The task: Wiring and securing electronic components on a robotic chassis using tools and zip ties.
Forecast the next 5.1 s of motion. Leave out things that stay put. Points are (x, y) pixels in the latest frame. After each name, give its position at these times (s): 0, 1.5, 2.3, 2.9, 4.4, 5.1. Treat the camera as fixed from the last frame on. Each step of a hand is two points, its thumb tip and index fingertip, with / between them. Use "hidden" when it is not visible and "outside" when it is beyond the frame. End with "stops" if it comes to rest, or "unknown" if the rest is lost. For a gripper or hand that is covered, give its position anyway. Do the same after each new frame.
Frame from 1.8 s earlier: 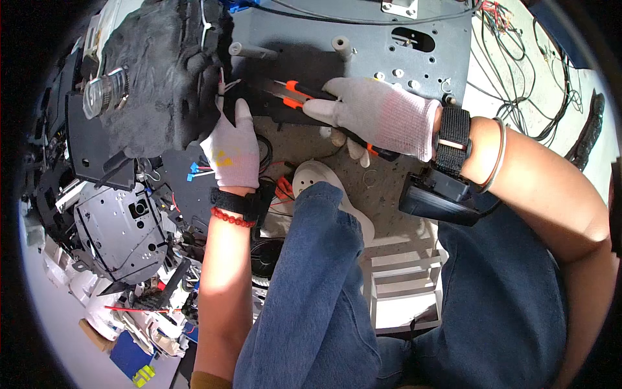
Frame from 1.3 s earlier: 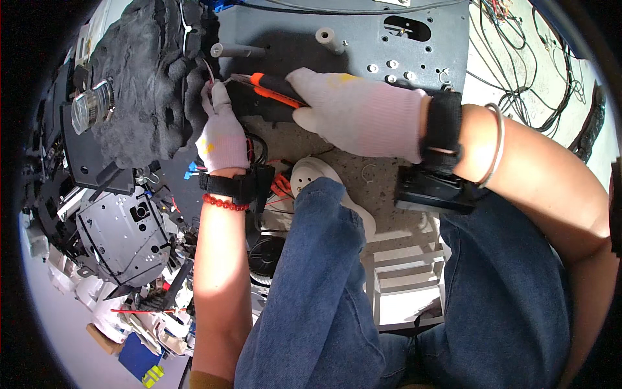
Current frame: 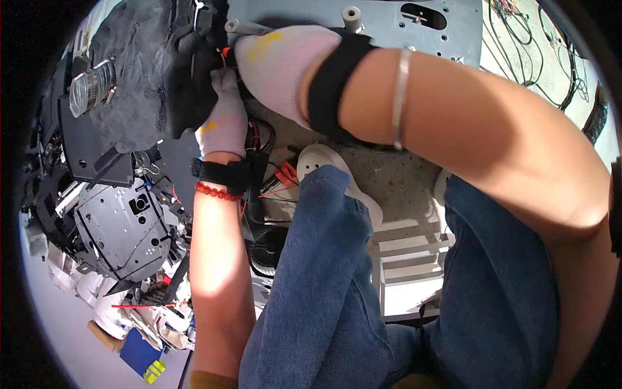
orange and black utility knife: (229, 53) (246, 53) (237, 63) (234, 57) (382, 87) (395, 109)
white sleeved cable with blue terminals: (224, 66) (234, 78) (236, 81) (238, 82) (257, 162) (271, 121)
left hand: (227, 75)/(223, 68) (240, 85)/(241, 96) (241, 89)/(236, 89) (242, 91)/(235, 94) (288, 186)/(290, 178) (190, 116)/(186, 114)
right hand: (280, 80)/(269, 61) (283, 72)/(281, 57) (287, 73)/(276, 63) (299, 77)/(292, 66) (407, 97)/(400, 76) (417, 115)/(413, 100)

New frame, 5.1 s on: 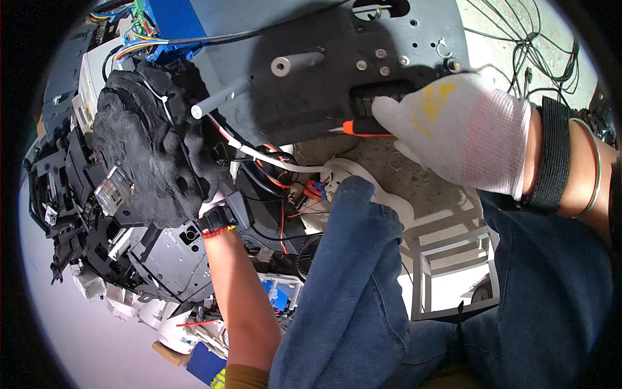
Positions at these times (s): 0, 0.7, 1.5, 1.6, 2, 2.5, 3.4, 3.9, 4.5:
orange and black utility knife: (374, 127) (347, 118) (355, 96) (354, 96) (363, 93) (367, 93) (367, 95) (394, 68) (332, 134)
dark cable with red and yellow ends: hidden hidden (251, 208) (254, 220) (306, 257) hidden hidden hidden hidden
left hand: (209, 162)/(205, 160) (206, 156)/(201, 151) (275, 219)/(273, 213) (279, 225)/(278, 219) (326, 256)/(325, 248) (255, 172)/(243, 159) (258, 176)/(265, 178) (242, 134)/(244, 134) (254, 145)/(259, 139)
right hand: (399, 128)/(394, 110) (373, 121)/(364, 98) (380, 101)/(358, 80) (379, 101)/(359, 81) (387, 103)/(373, 79) (387, 103)/(371, 76) (393, 99)/(381, 77) (426, 73)/(400, 46) (354, 143)/(328, 121)

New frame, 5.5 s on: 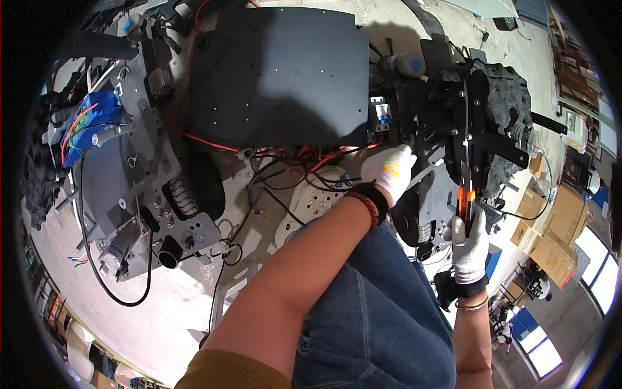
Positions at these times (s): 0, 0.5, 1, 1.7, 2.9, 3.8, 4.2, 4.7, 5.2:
orange and black utility knife: (466, 204) (492, 195) (505, 168) (504, 188) (508, 182) (470, 218) (493, 201) (506, 188) (514, 228)
white sleeved cable with blue terminals: (423, 174) (423, 174) (423, 174) (418, 173) (428, 202) (461, 208) (471, 195) stops
left hand: (412, 162)/(404, 161) (451, 76)/(441, 55) (430, 50)/(454, 36) (416, 186)/(403, 184) (416, 233)/(406, 216) (439, 260)/(438, 250) (422, 130)/(412, 127) (410, 179)/(403, 147) (418, 152)/(406, 148)
right hand: (456, 218)/(467, 203) (481, 188)/(484, 189) (486, 149)/(501, 164) (492, 180)/(499, 181) (491, 178)/(501, 180) (459, 217)/(454, 218) (479, 195)/(478, 196) (492, 194)/(491, 188) (499, 238)/(502, 228)

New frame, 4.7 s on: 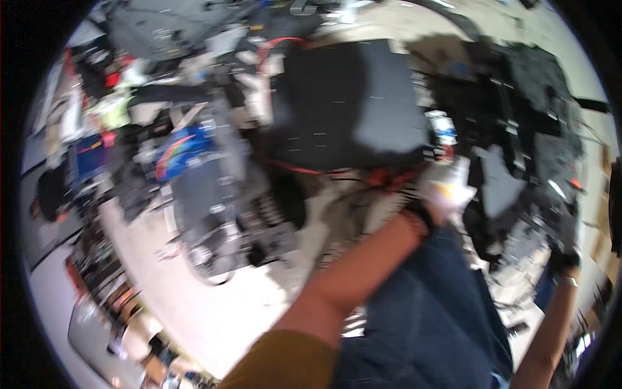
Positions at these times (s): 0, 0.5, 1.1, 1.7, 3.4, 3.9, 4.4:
orange and black utility knife: (574, 193) (583, 238) (565, 234) (567, 234) (574, 211) (575, 202) (575, 195)
left hand: (471, 191)/(462, 160) (482, 164)/(471, 162) (459, 166)/(459, 161) (460, 166)/(466, 178) (443, 192)/(440, 186) (471, 175)/(470, 179) (458, 182)/(456, 167)
right hand: (562, 202)/(561, 196) (569, 252)/(572, 240) (552, 244)/(557, 232) (558, 234)/(568, 232) (569, 217)/(579, 203) unknown

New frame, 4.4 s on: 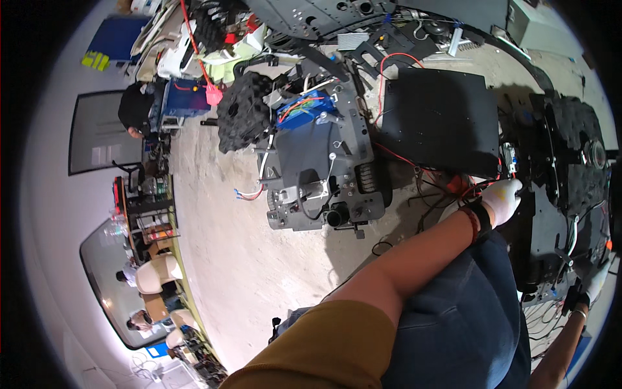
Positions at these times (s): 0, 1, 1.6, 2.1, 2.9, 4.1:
orange and black utility knife: (607, 253) (587, 330) (535, 338) (535, 300) (538, 247) (533, 199)
left hand: (517, 199)/(517, 187) (278, 139)/(288, 135) (291, 118)/(300, 121) (483, 216)/(481, 200) (505, 206)/(503, 208) (515, 199)/(507, 198)

